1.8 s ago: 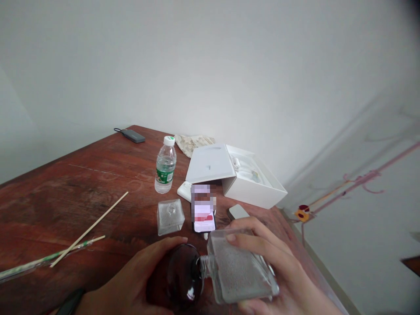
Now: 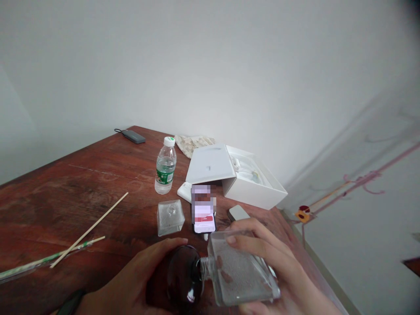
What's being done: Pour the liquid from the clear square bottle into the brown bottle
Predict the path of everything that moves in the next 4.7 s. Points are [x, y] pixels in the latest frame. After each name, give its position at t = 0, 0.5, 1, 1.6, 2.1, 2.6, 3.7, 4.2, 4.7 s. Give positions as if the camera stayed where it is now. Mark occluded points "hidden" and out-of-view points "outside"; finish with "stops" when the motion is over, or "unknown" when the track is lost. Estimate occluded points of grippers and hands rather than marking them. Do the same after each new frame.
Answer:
clear square glass bottle: [241, 269] [241, 271] [240, 270] [241, 270] [241, 270] [242, 271] [244, 276] stops

